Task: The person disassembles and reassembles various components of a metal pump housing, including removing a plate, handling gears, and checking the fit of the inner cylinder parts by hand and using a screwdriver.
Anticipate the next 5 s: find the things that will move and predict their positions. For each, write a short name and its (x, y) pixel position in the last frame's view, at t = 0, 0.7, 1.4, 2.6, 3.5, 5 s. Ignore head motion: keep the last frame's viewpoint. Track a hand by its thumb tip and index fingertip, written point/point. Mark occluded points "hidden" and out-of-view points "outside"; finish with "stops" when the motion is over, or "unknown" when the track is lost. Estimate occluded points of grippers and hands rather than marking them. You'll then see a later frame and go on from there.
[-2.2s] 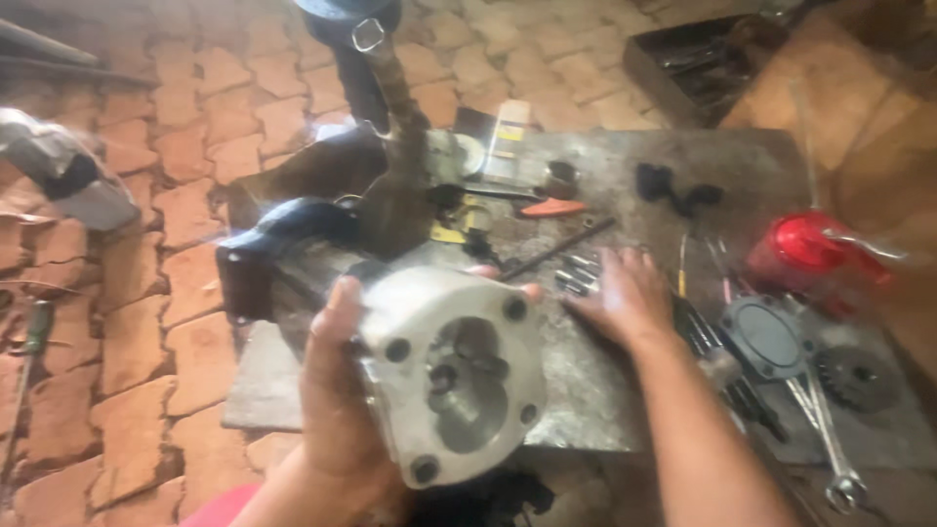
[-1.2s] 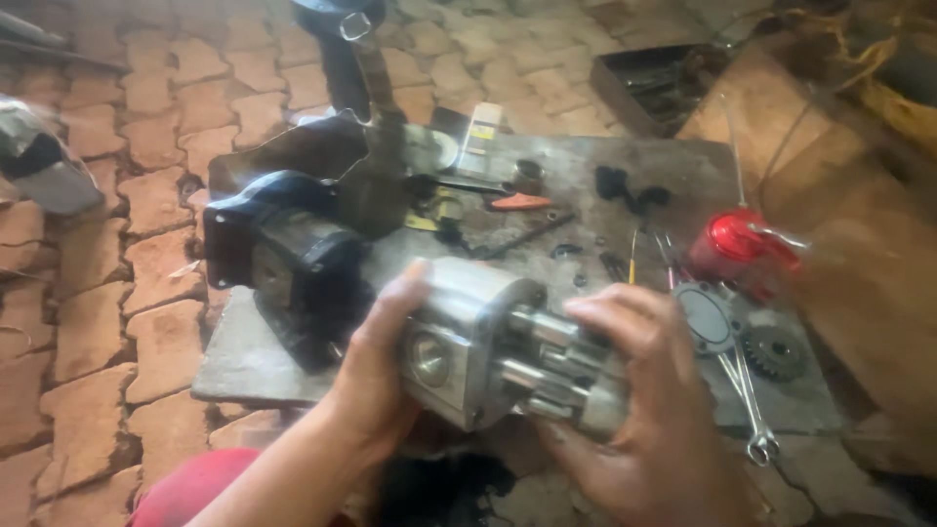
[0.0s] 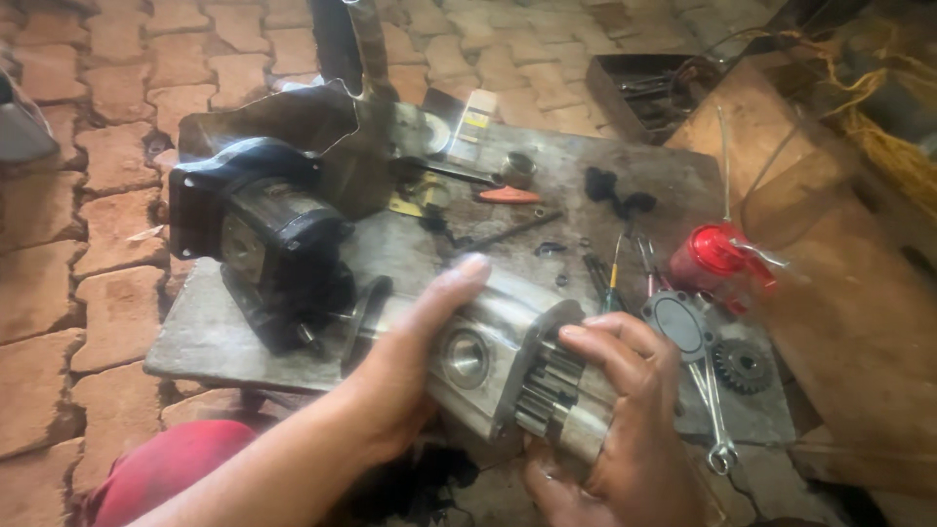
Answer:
silver pump housing block: (495, 356) (499, 361) (524, 363) (549, 386) (568, 360) (520, 349)
steel pump gear set with bushing: (568, 403) (581, 390) (614, 391) hidden hidden hidden
silver pump body with black end plates: (381, 329) (381, 329) (381, 329) (381, 329) (381, 329) (447, 323)
left hand: (471, 268)/(517, 312) (465, 278)/(524, 311) (482, 289)/(540, 312) (517, 340)/(556, 297) (524, 326)/(541, 273) (452, 382)/(466, 297)
right hand: (537, 447)/(539, 382) (541, 426)/(618, 337) (581, 397)/(668, 337) (601, 484)/(654, 316) (519, 427)/(615, 302) (494, 396)/(545, 307)

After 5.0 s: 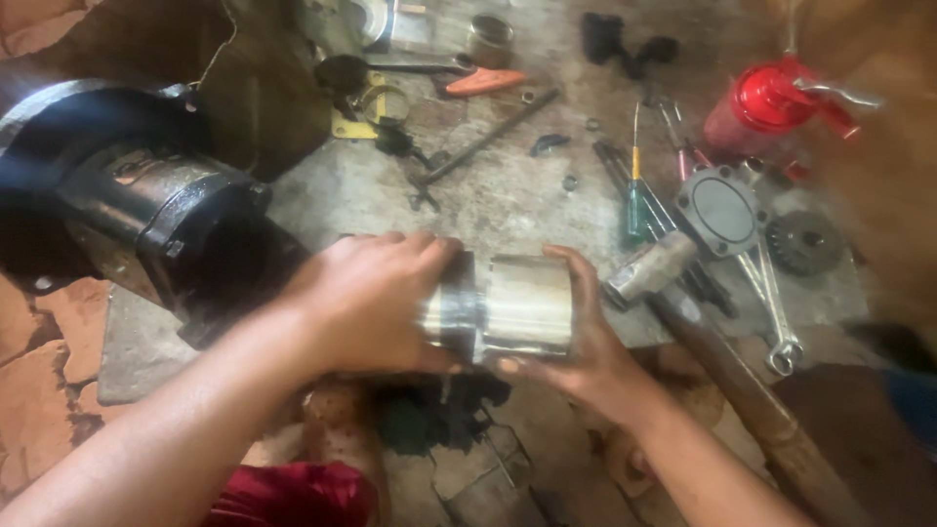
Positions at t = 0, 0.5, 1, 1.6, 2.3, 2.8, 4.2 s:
silver pump housing block: (527, 307) (525, 301) (520, 299) (518, 305) (510, 320) (504, 303) (498, 295)
silver pump body with black end plates: (425, 307) (429, 302) (426, 311) (427, 314) (419, 317) (412, 307) (408, 295)
hammer with wooden handle: (728, 378) (728, 378) (728, 378) (728, 378) (728, 378) (728, 378) (714, 356)
left hand: (449, 374)/(447, 259) (445, 367)/(444, 256) (439, 370)/(435, 253) (424, 356)/(441, 243) (447, 376)/(445, 267) (457, 375)/(445, 259) (478, 356)/(464, 230)
right hand: (504, 373)/(551, 247) (498, 369)/(536, 242) (492, 364)/(538, 232) (483, 371)/(531, 235) (663, 229)/(547, 217) (559, 200)/(491, 213) (607, 299)/(631, 272)

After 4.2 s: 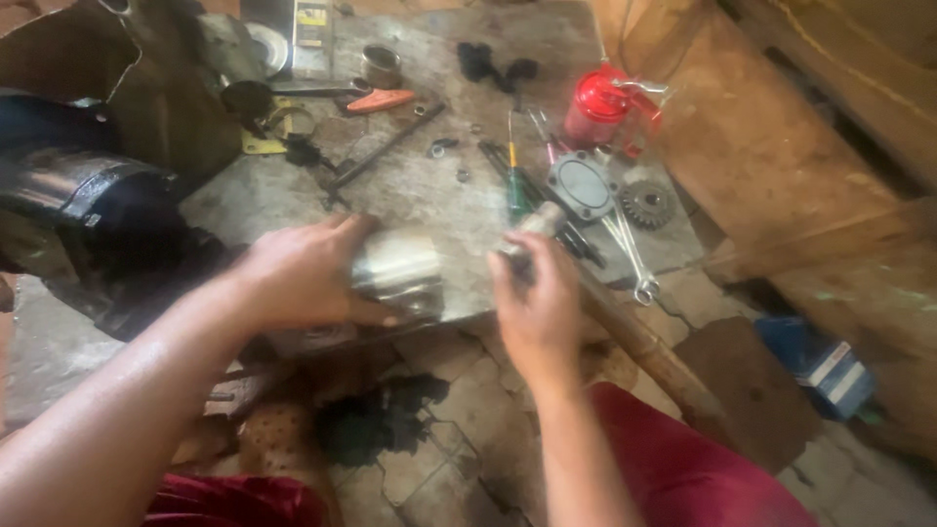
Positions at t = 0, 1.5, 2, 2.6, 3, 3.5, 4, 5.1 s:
silver pump housing block: (406, 274) (399, 288) (410, 297) (414, 289) (413, 287) (434, 282) stops
silver pump body with black end plates: (325, 281) (294, 309) (304, 315) (310, 313) (309, 308) (330, 300) (322, 290) (326, 280)
hammer with wooden handle: (597, 305) (601, 318) (601, 318) (601, 318) (601, 318) (601, 318) (601, 318) (563, 299)
left hand: (394, 325)/(371, 226) (280, 328)/(198, 290) (273, 320)/(210, 286) (258, 283)/(211, 265) (258, 300)/(235, 278) (276, 262)/(262, 285) (337, 286)/(270, 281) (404, 338)/(397, 222)
right hand: (491, 259)/(509, 238) (378, 319)/(416, 258) (381, 325)/(432, 288) (377, 328)/(434, 261) (372, 347)/(434, 269) (389, 334)/(457, 266) (392, 327)/(454, 266) (527, 299)/(544, 254)

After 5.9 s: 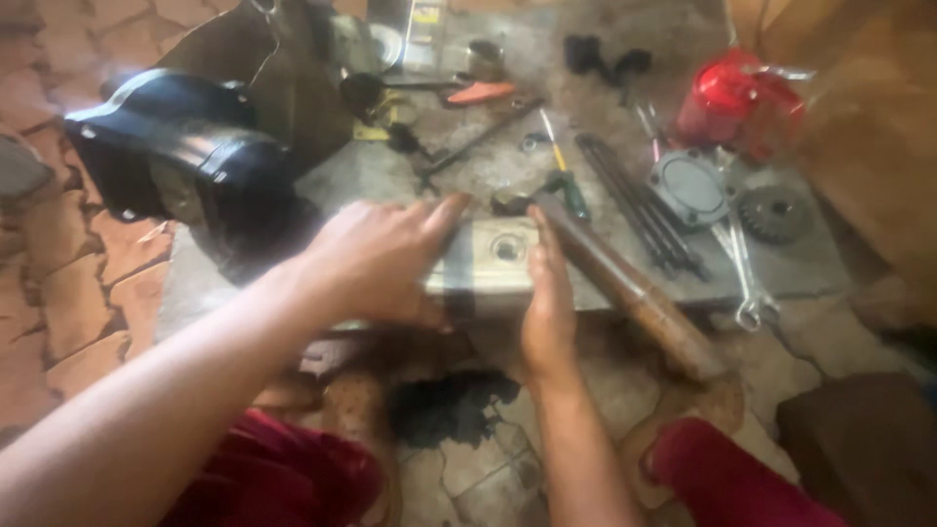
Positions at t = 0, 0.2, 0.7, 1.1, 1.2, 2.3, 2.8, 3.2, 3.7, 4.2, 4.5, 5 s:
silver pump housing block: (502, 263) (499, 261) hidden hidden hidden (536, 261) (537, 286) (536, 297) (523, 297) (519, 298) stops
silver pump body with black end plates: (420, 268) (421, 268) hidden hidden hidden (433, 260) (436, 292) (432, 303) (429, 298) (429, 296) (416, 312) (413, 311)
left hand: (440, 333)/(457, 190) (444, 334)/(463, 197) (503, 324)/(530, 266) (513, 252)/(532, 219) (507, 261)/(526, 225) (396, 180)/(392, 186) (382, 230)/(391, 232) (379, 259)/(384, 235) (485, 360)/(447, 223) (485, 316)/(445, 195) (364, 269)/(362, 244) (352, 244)/(353, 253)
right hand: (538, 253)/(532, 212) (524, 260)/(527, 215) (526, 287)/(555, 252) unknown

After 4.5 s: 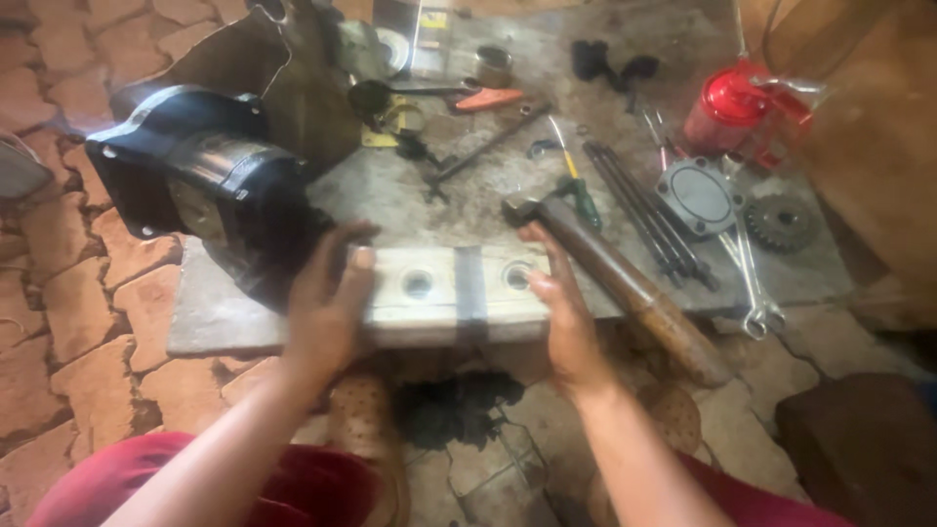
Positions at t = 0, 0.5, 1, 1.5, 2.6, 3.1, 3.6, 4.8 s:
silver pump housing block: (515, 290) (517, 287) (514, 257) (516, 245) (525, 265) (529, 262) (528, 262) (521, 258)
silver pump body with black end plates: (419, 293) (416, 293) (420, 258) (421, 246) (439, 263) (447, 259) (446, 263) (437, 260)
left hand: (371, 252)/(369, 231) (360, 231)/(359, 241) (370, 187)/(370, 216) (366, 185)/(365, 225) (473, 304)/(443, 205) (479, 299)/(456, 203) (481, 298)/(449, 204) (476, 317)/(468, 201)
right hand: (537, 278)/(528, 227) (540, 258)/(522, 227) (544, 215)/(511, 218) (532, 226)/(519, 201) (542, 242)/(521, 233) (559, 228)/(532, 225) (548, 235)/(550, 205) (537, 225)/(545, 194)

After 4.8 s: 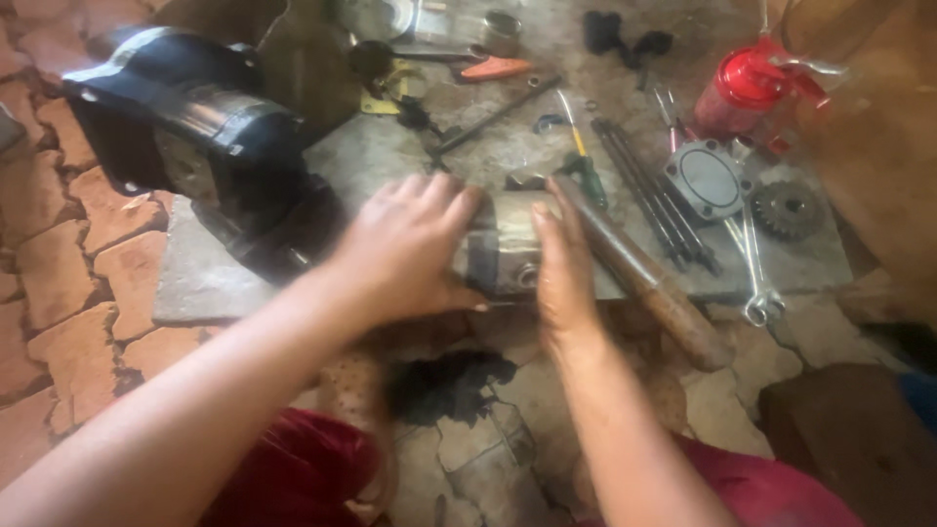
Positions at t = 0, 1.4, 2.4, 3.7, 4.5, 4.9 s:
silver pump housing block: (523, 244) (490, 268) (483, 266) (545, 242) (547, 254) (547, 254)
silver pump body with black end plates: (436, 244) (403, 275) (387, 277) (402, 268) (394, 278) (378, 281)
left hand: (475, 305)/(471, 184) (441, 334)/(427, 234) (431, 334)/(420, 233) (449, 326)/(434, 233) (437, 321)/(433, 228) (419, 332)/(398, 218)
right hand: (541, 211)/(548, 180) (490, 250)/(511, 203) (471, 306)/(503, 195) (518, 265)/(556, 184) (460, 287)/(409, 302) (416, 302)/(436, 279)

